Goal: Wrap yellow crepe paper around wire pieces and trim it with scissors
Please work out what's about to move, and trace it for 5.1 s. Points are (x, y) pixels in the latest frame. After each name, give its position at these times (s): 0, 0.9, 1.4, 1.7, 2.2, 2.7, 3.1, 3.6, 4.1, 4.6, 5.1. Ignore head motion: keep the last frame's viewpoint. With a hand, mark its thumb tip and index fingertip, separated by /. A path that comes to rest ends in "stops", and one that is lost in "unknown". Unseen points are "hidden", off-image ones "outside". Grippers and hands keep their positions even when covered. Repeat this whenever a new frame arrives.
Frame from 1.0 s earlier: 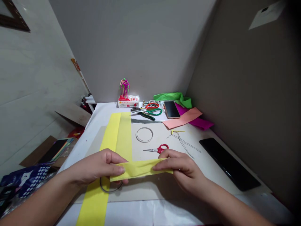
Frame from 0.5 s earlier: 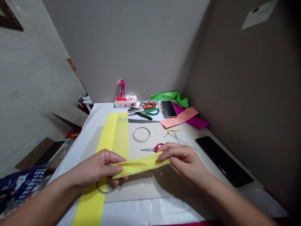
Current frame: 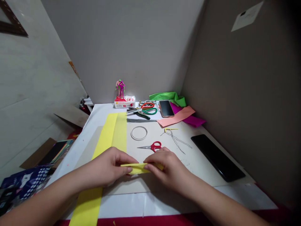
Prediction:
short yellow crepe paper piece: (140, 168) (150, 168) (142, 184) (143, 192) (142, 197) (144, 193) (143, 188) (152, 201) (147, 193) (138, 178) (132, 153)
left hand: (134, 172)/(142, 173) (149, 152)/(153, 162) (149, 166)/(145, 188) (150, 182)/(131, 188) (153, 184)/(146, 203) (154, 182)/(156, 198) (155, 170)/(159, 187) (150, 177)/(130, 181) (140, 163)/(122, 170) (132, 151)/(129, 161) (121, 136)/(114, 148)
right hand: (146, 167)/(143, 168) (147, 159)/(154, 155) (150, 162)/(147, 152) (145, 172)/(142, 164) (145, 174)/(149, 172) (145, 168)/(148, 166) (146, 161)/(151, 148) (141, 189)/(146, 170) (140, 182)/(146, 166) (139, 179)/(147, 163) (147, 160)/(151, 157)

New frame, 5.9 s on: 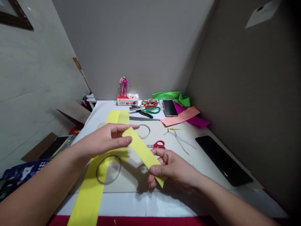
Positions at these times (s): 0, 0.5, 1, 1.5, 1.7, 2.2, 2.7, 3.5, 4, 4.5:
short yellow crepe paper piece: (145, 155) (153, 169) (147, 161) (145, 167) (144, 171) (151, 170) (152, 172) (135, 184) (141, 180) (143, 187)
left hand: (134, 139)/(139, 127) (140, 163)/(150, 168) (154, 162)/(155, 172) (154, 163)/(157, 177) (153, 171)/(157, 182) (148, 177)/(137, 186) (151, 178)/(133, 186) (142, 171)/(155, 190) (145, 177)/(156, 190) (147, 177)/(143, 183)
right hand: (150, 170)/(145, 159) (155, 154)/(145, 144) (156, 155)/(159, 139) (158, 158)/(158, 142) (157, 164)/(151, 156) (154, 176)/(151, 169) (152, 181)/(153, 174) (152, 172)/(153, 172) (152, 170)/(151, 171) (151, 168)/(153, 168)

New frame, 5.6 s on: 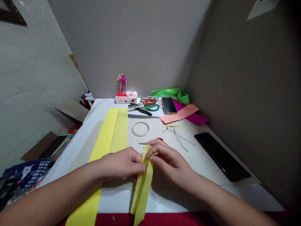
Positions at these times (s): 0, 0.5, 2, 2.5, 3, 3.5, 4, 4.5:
short yellow crepe paper piece: (143, 184) (147, 187) (151, 188) (150, 188) (150, 186) (149, 185) (148, 184) (147, 189)
left hand: (150, 170)/(138, 179) (153, 171)/(152, 185) (151, 162)/(149, 177) (150, 159)/(149, 177) (151, 157)/(145, 173) (151, 158)/(149, 172) (150, 160)/(150, 171) (150, 163)/(146, 176)
right hand: (153, 157)/(148, 161) (154, 158)/(149, 161) (150, 156)/(158, 150) (149, 154)/(156, 151) (151, 153)/(158, 149) (151, 152)/(157, 146) (150, 155)/(155, 146) (148, 161)/(150, 149)

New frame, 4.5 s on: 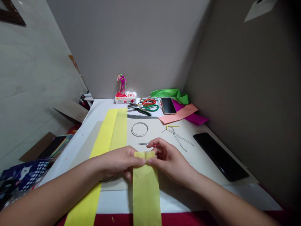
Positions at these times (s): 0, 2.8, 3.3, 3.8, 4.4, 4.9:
short yellow crepe paper piece: (146, 188) (122, 138) (122, 161) (138, 176) (134, 177) (140, 180)
thin white tape ring: (106, 169) (106, 169) (106, 169) (106, 169) (107, 168) (116, 153)
left hand: (149, 163)/(145, 175) (117, 125)/(118, 129) (116, 138)/(114, 147) (105, 154)/(101, 160) (94, 182)/(99, 181) (105, 167)/(105, 171)

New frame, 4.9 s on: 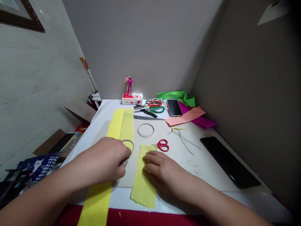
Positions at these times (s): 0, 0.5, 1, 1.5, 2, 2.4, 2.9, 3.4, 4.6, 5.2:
short yellow crepe paper piece: (148, 177) (155, 182) (150, 180) stops
thin white tape ring: (124, 151) (143, 161) (149, 153) (148, 155) (146, 159) (144, 158) (144, 156) (147, 150) (144, 149) (148, 139)
small red-handled scissors: (159, 145) (159, 145) (159, 145) (159, 146) (157, 145) (152, 151) (155, 155) (160, 156) stops
left hand: (119, 162)/(118, 165) (139, 175)/(138, 179) (145, 167)/(138, 175) (149, 169)/(140, 178) (143, 175)/(133, 184) (142, 173)/(134, 181) (145, 170)/(139, 177) (152, 164)/(145, 174) (147, 161)/(152, 162) (153, 148)/(156, 149)

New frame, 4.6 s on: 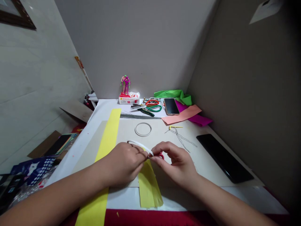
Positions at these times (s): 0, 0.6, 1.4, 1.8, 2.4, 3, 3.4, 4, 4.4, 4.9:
thin white tape ring: (140, 148) (144, 138) (143, 164) (140, 159) (134, 175) (133, 167) (132, 161) (128, 151) (127, 150) (127, 147)
small red-handled scissors: (155, 156) (155, 156) (155, 156) (152, 155) (152, 144) (148, 162) (148, 162) (151, 157) (154, 160) (134, 177)
left hand: (143, 160)/(148, 161) (148, 147)/(151, 149) (143, 148)/(146, 149) (148, 156)/(141, 170) (145, 191)/(140, 193) unknown
right hand: (154, 158)/(154, 156) (157, 155)/(151, 153) (155, 154)/(151, 155) (157, 151)/(150, 147) (155, 150)/(153, 146) (158, 165)/(154, 165) (159, 161)/(154, 166) (158, 163)/(157, 167) (167, 162)/(159, 162) (141, 176)/(137, 180)

